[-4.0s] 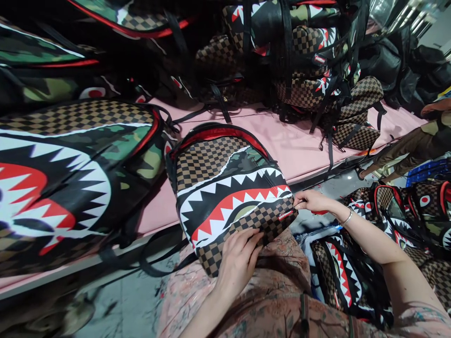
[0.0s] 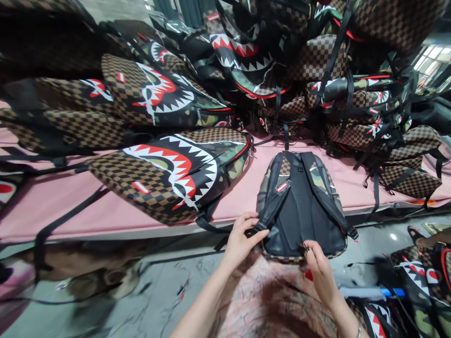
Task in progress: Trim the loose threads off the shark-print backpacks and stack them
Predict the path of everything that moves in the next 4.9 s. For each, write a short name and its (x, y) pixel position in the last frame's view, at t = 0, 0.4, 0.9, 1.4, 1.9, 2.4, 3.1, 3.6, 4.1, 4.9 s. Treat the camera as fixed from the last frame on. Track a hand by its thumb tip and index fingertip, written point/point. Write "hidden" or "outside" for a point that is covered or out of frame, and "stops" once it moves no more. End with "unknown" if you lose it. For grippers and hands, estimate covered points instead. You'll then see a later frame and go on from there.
thread snips with red attachment: (307, 251) (282, 243) (282, 248) (283, 248) (282, 248) (275, 250) (281, 240) (280, 237) (283, 240) (289, 246)
left hand: (264, 232)/(261, 225) (261, 259)/(259, 250) (268, 259)/(266, 255) (267, 259)/(264, 252) (269, 260)/(266, 252) (269, 260)/(266, 252) (266, 259)/(264, 250) (268, 259)/(266, 249) (278, 258)/(277, 252) (269, 260)/(269, 249)
right hand: (307, 253)/(302, 248) (287, 246)/(282, 245) (285, 250)/(283, 248) (286, 249)/(283, 250) (285, 249)/(282, 248) (282, 250)/(278, 250) (287, 240)/(284, 238) (284, 239)/(283, 237) (285, 230)/(290, 242) (290, 252)/(286, 246)

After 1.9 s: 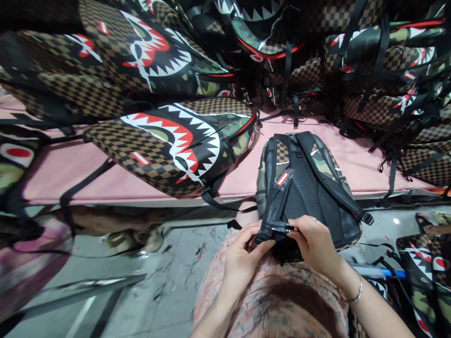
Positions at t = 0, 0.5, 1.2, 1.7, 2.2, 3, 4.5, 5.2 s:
checkered camo shark-print backpack: (307, 192) (306, 192) (307, 193) (307, 191) (308, 190) (310, 192) (311, 194) (296, 199)
thread snips with red attachment: (286, 228) (279, 231) (286, 221) (284, 218) (287, 221) (294, 227) (285, 230) (279, 235)
left hand: (272, 239)/(269, 231) (273, 239)/(270, 231) (270, 239)/(267, 228) (271, 238)/(270, 228) (281, 239)/(281, 232) (273, 240)/(272, 229) (276, 243)/(276, 235) (279, 251)/(268, 235)
right hand: (290, 230)/(287, 229) (286, 232)/(282, 230) (292, 221)/(289, 219) (289, 220)/(288, 218) (291, 211)/(295, 223) (294, 233)/(291, 227) (293, 233)/(288, 231) unknown

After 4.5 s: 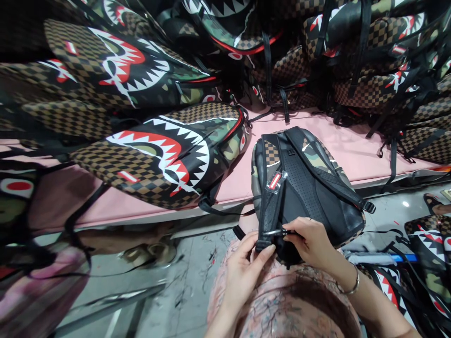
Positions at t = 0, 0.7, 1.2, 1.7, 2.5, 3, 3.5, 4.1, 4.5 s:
checkered camo shark-print backpack: (304, 192) (291, 198) (297, 199) (301, 196) (298, 193) stops
thread snips with red attachment: (280, 232) (276, 237) (273, 240) (276, 257) (266, 227) (268, 228) (266, 226) (271, 224) (273, 222)
left hand: (272, 247)/(272, 238) (279, 253)/(266, 237) (260, 256)/(262, 237) (255, 235)/(256, 225) (256, 239)/(254, 229) (257, 238)/(255, 230) (258, 237)/(257, 228) (252, 234)/(252, 225) (254, 234)/(254, 226)

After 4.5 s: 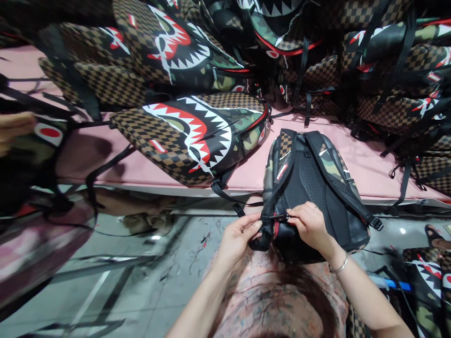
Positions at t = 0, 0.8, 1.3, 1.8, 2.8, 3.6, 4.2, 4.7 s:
checkered camo shark-print backpack: (312, 193) (317, 196) (317, 196) (318, 200) (317, 197) stops
thread snips with red attachment: (284, 217) (291, 218) (284, 211) (290, 225) (263, 243) (268, 240) stops
left hand: (265, 224)/(264, 217) (258, 230)/(253, 218) unknown
right hand: (291, 217)/(286, 217) (279, 216)/(284, 226) (274, 214)/(277, 220) (286, 228)/(288, 220) (270, 247)/(265, 242) (281, 243)/(271, 238) stops

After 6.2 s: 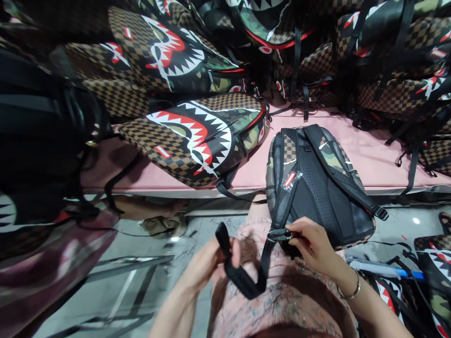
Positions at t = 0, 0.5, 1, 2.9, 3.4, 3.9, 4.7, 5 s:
checkered camo shark-print backpack: (319, 188) (320, 192) (315, 194) (323, 203) (316, 202) (318, 203) (318, 201) (316, 199)
thread snips with red attachment: (284, 235) (300, 217) (282, 212) (287, 217) (289, 221) (290, 225) (292, 233) (291, 231)
left hand: (234, 231)/(237, 263) (282, 230)/(273, 223) (248, 204)/(249, 195) (262, 225)/(264, 215) (262, 226)/(264, 225) (269, 230)/(270, 223) (270, 229)/(273, 224) (273, 229)/(274, 225)
right hand: (295, 239)/(288, 232) (292, 216)/(292, 215) (274, 211)/(270, 211) (273, 219)/(273, 211) (278, 219)/(274, 219) unknown

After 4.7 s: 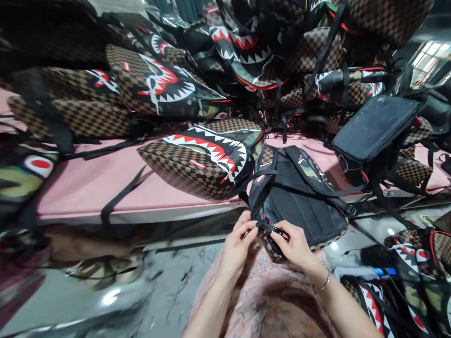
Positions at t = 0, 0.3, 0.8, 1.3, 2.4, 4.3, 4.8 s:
checkered camo shark-print backpack: (297, 201) (296, 199) (295, 198) (296, 197) (294, 196) (293, 198) (279, 202)
thread snips with red attachment: (278, 231) (277, 228) (280, 225) (277, 226) (272, 232) (293, 224) (345, 215)
left hand: (258, 228)/(260, 226) (260, 228)/(262, 226) (259, 226)/(261, 225) (259, 228)/(261, 226) (255, 229)/(254, 226) (255, 225)/(248, 225) unknown
right hand: (274, 235)/(271, 234) (274, 232)/(270, 230) (276, 228)/(272, 229) (272, 229)/(268, 230) (270, 235)/(267, 234) (284, 219)/(285, 230) (336, 215)/(337, 208)

